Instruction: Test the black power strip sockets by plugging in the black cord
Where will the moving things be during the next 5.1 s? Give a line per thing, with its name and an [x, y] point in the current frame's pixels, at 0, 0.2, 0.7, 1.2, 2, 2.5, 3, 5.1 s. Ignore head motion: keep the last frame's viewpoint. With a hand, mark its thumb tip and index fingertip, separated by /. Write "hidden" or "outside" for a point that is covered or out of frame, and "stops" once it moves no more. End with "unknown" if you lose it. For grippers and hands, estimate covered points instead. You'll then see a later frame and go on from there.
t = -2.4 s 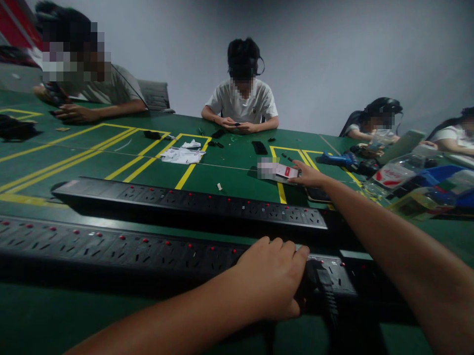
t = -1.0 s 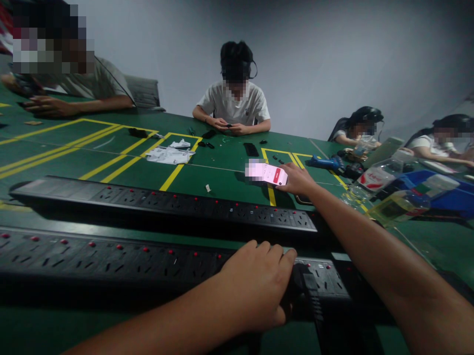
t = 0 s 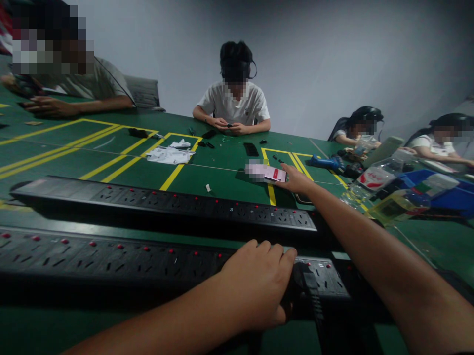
black power cord with plug: [308, 281] [308, 281] [308, 281] [305, 271] [309, 301] [301, 292] [290, 300] outside
long black power strip: [196, 275] [195, 275] [195, 271] [203, 277] [194, 284] [186, 279] [183, 278] [237, 291]
left hand: [288, 303]/[295, 251] [287, 303]/[295, 251] [287, 303]/[295, 251] [289, 305]/[289, 262] [271, 302]/[284, 263] [260, 308]/[271, 246] [255, 310]/[261, 263] [232, 320]/[242, 267]
right hand: [276, 182]/[280, 163] [276, 181]/[281, 162] [286, 173]/[289, 158] [311, 259]/[303, 253] [300, 281]/[298, 277] [292, 268]/[292, 260] [280, 272]/[281, 270] [330, 323]/[321, 267]

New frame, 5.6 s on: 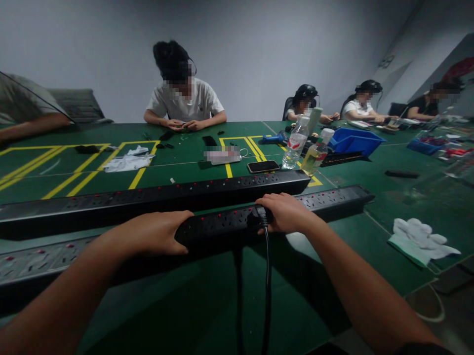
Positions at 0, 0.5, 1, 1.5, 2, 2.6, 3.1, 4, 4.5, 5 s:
black power cord with plug: [261, 216] [261, 216] [272, 215] [287, 198] [252, 221] stops
long black power strip: [206, 228] [216, 227] [218, 230] [216, 230] [212, 233] [215, 231] stops
right hand: [262, 232]/[256, 204] [279, 209]/[269, 198] [268, 208]/[269, 206] [272, 195]/[273, 195] [252, 211]/[253, 211] stops

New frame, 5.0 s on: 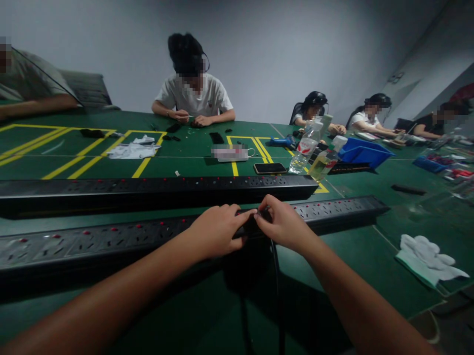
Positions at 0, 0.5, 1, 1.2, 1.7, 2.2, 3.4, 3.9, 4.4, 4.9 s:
black power cord with plug: [264, 220] [254, 218] [245, 219] stops
long black power strip: [220, 230] [204, 233] [210, 230] [207, 230] [213, 229] stops
left hand: [244, 236]/[254, 211] [236, 238]/[245, 208] [228, 238]/[229, 219] [228, 238]/[231, 217] [228, 240]/[238, 214] [229, 238]/[239, 213] [230, 238]/[239, 212] [230, 239]/[240, 212] [229, 238]/[241, 209] [229, 240]/[229, 222]
right hand: [256, 213]/[260, 213] [250, 211]/[252, 209] [240, 212]/[242, 214] [240, 214]/[243, 215] [240, 213]/[243, 216] [241, 213]/[243, 216] [242, 213]/[243, 216] [242, 213]/[243, 216] [242, 213]/[243, 215] [239, 216]/[241, 215]

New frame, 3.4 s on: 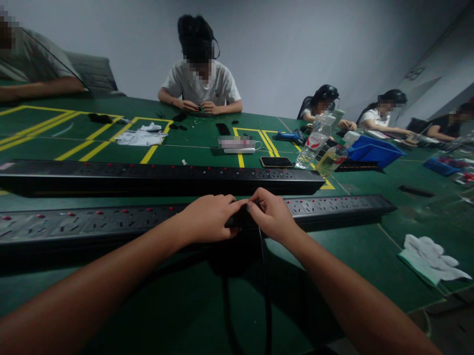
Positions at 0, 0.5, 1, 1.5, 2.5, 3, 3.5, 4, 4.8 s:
black power cord with plug: [255, 212] [255, 212] [255, 212] [254, 211] [236, 206] [237, 210] [238, 214] stops
long black power strip: [221, 217] [221, 217] [221, 217] [223, 218] [214, 218] [217, 217] [219, 217] [219, 218] [238, 220]
left hand: [237, 228]/[247, 203] [237, 228]/[247, 203] [236, 227]/[248, 201] [236, 229]/[236, 212] [231, 230]/[234, 209] [231, 229]/[231, 213] [232, 230]/[243, 205] [230, 230]/[242, 200] [229, 234]/[244, 202]
right hand: [250, 203]/[251, 206] [250, 203]/[251, 206] [250, 203]/[251, 206] [248, 206]/[249, 205] [232, 205]/[230, 204] [231, 204]/[232, 205] [254, 226]/[250, 199] [251, 231]/[255, 201] [261, 229]/[263, 202]

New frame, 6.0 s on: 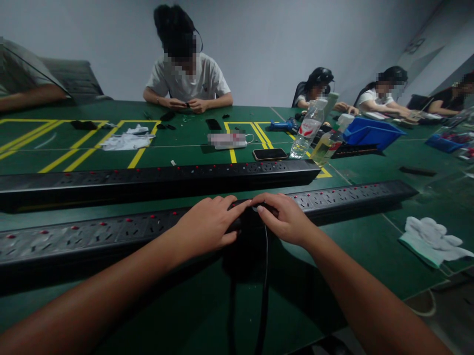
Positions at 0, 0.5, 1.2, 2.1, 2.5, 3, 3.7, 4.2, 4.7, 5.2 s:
black power cord with plug: [259, 212] [259, 213] [271, 193] [243, 209] stops
left hand: [238, 231]/[251, 201] [237, 231]/[250, 202] [238, 231]/[250, 201] [225, 209]/[238, 205] [228, 208]/[239, 203] [230, 209]/[237, 207] stops
right hand: [259, 208]/[250, 206] [259, 209]/[251, 206] [264, 192]/[263, 183] [238, 209]/[238, 207] [238, 206]/[238, 208] [242, 208]/[238, 208] stops

